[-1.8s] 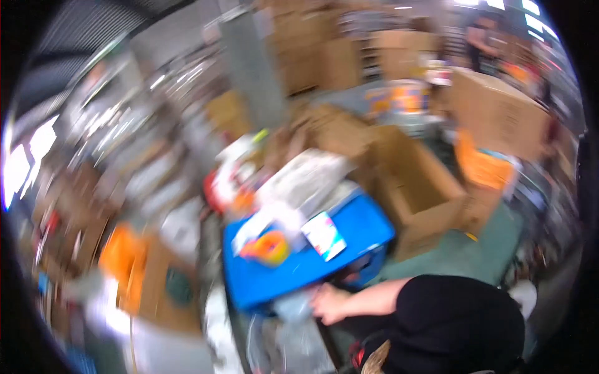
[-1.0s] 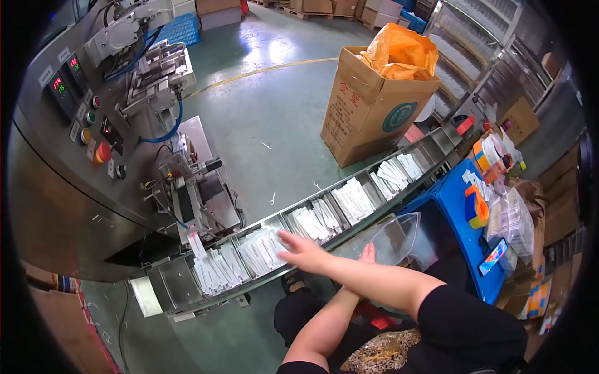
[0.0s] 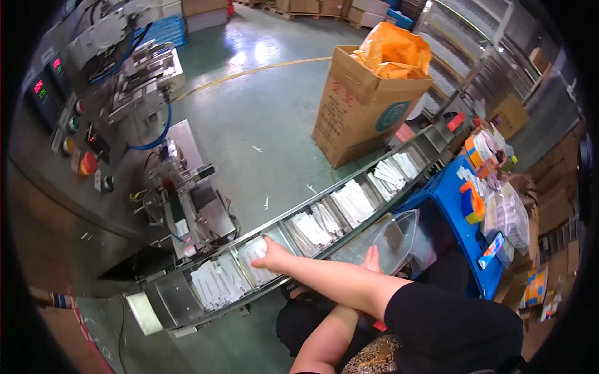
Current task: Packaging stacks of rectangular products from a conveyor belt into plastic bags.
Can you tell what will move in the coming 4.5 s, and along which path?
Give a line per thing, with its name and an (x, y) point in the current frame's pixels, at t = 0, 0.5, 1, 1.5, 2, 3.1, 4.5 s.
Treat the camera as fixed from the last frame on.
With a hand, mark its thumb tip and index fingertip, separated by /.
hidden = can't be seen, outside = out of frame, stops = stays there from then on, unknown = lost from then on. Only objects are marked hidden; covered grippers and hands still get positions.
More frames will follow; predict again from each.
clear plastic zip bag: (384, 243) (392, 241) (378, 246) (395, 249) (389, 250) (389, 253) (387, 246)
stack of white packets: (256, 257) (304, 241) (404, 250) hidden hidden (365, 261) (373, 259)
single white packet: hidden (286, 264) (381, 272) (404, 283) (404, 286) hidden hidden
left hand: (380, 270)/(374, 245) (388, 260)/(383, 247) (397, 270)/(383, 251) (405, 285)/(398, 258) stops
right hand: (253, 264)/(265, 236) (320, 238)/(310, 219) (406, 253)/(397, 241) (371, 260)/(381, 243) (361, 268)/(370, 248) (374, 268)/(378, 263) (358, 274)/(355, 271)

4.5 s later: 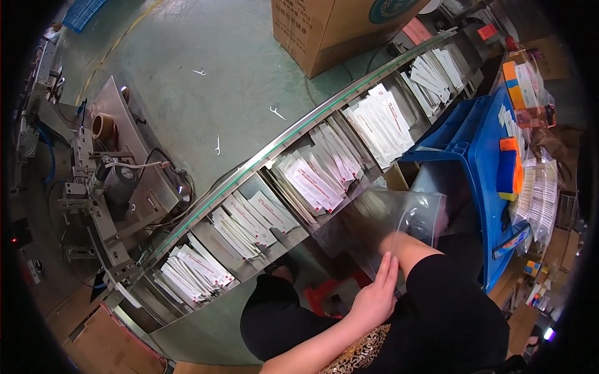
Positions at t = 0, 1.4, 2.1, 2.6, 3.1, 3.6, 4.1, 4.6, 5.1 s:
clear plastic zip bag: (379, 227) (386, 225) (378, 229) (383, 238) (393, 228) (391, 226) (397, 223) (367, 232) (364, 235)
stack of white packets: (251, 223) (251, 223) (251, 223) (251, 223) (246, 215) (244, 216) (239, 219) (322, 148) (314, 155)
left hand: (391, 294)/(394, 258) (390, 292)/(394, 255) (392, 286)/(393, 250) (383, 273)/(382, 240) (385, 257)/(385, 235) (383, 263)/(382, 239) (393, 266)/(393, 239) (380, 273)/(379, 238) (379, 274)/(380, 238)
right hand: (347, 226)/(345, 219) (359, 213)/(356, 205) (365, 224)/(356, 218) (353, 259)/(341, 236) (234, 222)/(248, 185) (219, 208)/(249, 197) (231, 233)/(238, 193) (312, 157)/(332, 113) (304, 167)/(332, 115)

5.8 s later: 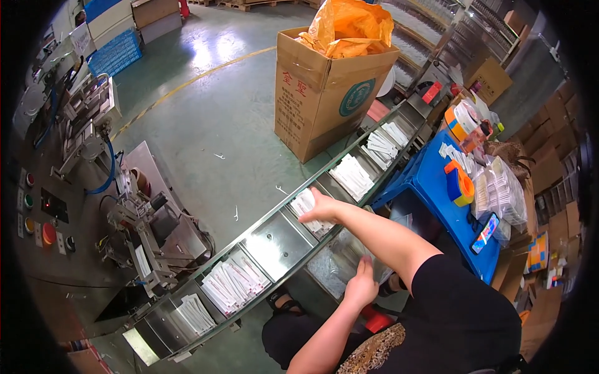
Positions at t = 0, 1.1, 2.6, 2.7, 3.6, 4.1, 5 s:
clear plastic zip bag: (354, 257) (371, 252) (364, 257) (364, 257) (365, 257) (363, 255) (355, 257)
stack of white packets: (308, 209) (370, 207) (354, 258) (354, 259) (352, 258) (344, 257) hidden
left hand: (375, 282)/(368, 255) (361, 270)/(341, 249) (390, 289)/(380, 259) (389, 289)/(379, 259) (379, 283)/(366, 255) (382, 283)/(371, 254) unknown
right hand: (303, 219)/(319, 185) (374, 214)/(373, 189) (348, 283)/(340, 281) (346, 283)/(340, 280) (359, 266)/(358, 262) (386, 255)/(382, 249) (299, 213)/(307, 203)

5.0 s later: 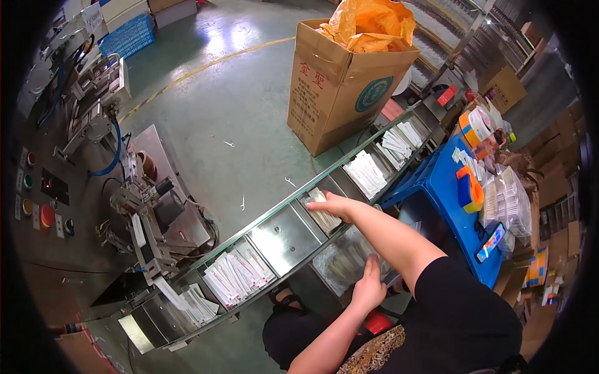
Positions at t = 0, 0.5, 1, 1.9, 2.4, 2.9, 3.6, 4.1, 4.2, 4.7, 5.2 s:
clear plastic zip bag: (362, 256) (357, 257) (354, 258) (357, 257) (355, 256) (379, 253) (392, 251) (392, 247) (397, 244) (395, 255) (395, 245)
stack of white packets: (321, 210) (320, 211) (320, 214) (320, 211) (333, 202) (359, 254) hidden hidden hidden hidden hidden
right hand: (308, 207)/(317, 197) (308, 208)/(311, 199) (309, 211)/(311, 202) (308, 214)/(305, 200) (335, 210)/(330, 190) (357, 254)/(367, 237) (389, 262)/(378, 250) (410, 137)/(416, 128) (404, 137)/(412, 128) (396, 141)/(400, 125) (404, 140)/(404, 122)

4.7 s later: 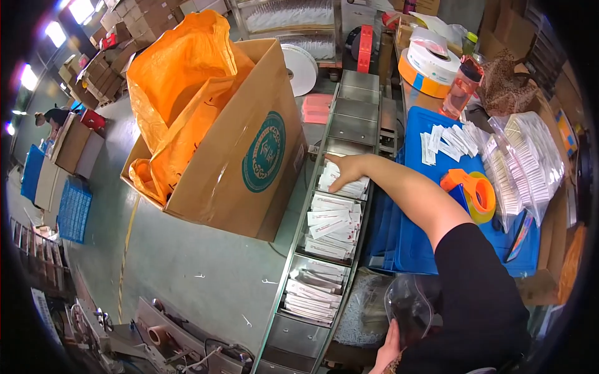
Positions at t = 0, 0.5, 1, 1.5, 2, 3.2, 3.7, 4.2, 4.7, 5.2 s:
clear plastic zip bag: (407, 307) (399, 306) (388, 312) (391, 318) (388, 321) (405, 314) (407, 312) (393, 319) (378, 320) (398, 315)
stack of white packets: (339, 179) (339, 174) (378, 202) hidden hidden hidden hidden hidden hidden hidden
stack of white packets: hidden hidden (335, 182) (335, 182) (335, 182) (339, 185) (333, 181) (388, 315) hidden hidden
left hand: (408, 343)/(394, 322) (404, 341)/(384, 320) (390, 343)/(362, 328) (404, 351)/(376, 336) (400, 352)/(373, 334) (407, 345)/(386, 325) (408, 346)/(387, 326) (399, 344)/(369, 330) (409, 354)/(384, 336) (406, 349)/(381, 330)
right hand: (333, 193)/(329, 155) (342, 186)/(329, 151) (383, 208)/(380, 160) (383, 330)/(379, 314) (395, 338)/(392, 335) (324, 192)/(336, 174) (334, 201)/(324, 190) (403, 327)/(384, 309) (378, 306)/(373, 285) (340, 234)/(326, 202)

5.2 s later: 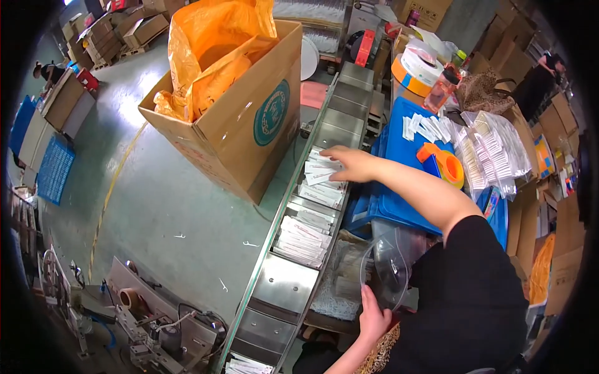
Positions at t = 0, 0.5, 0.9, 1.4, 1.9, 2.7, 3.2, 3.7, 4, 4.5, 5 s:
clear plastic zip bag: (379, 271) (381, 267) (380, 267) (380, 268) (375, 268) (361, 273) (347, 282) (375, 269) stops
stack of white packets: (323, 173) (322, 183) (318, 189) (321, 184) (321, 177) hidden hidden hidden hidden hidden hidden
stack of white packets: hidden hidden hidden hidden hidden (309, 195) (309, 195) (320, 185) (321, 188) (320, 190) (314, 192)
right hand: (334, 182)/(323, 155) (317, 193)/(318, 157) (304, 192)/(314, 163) (319, 202)/(311, 173) (324, 190)/(315, 163) (354, 278)/(346, 251) (344, 285)/(344, 264) (316, 185)/(322, 161) (308, 183)/(318, 164) (304, 191)/(315, 177) (316, 208)/(306, 188)

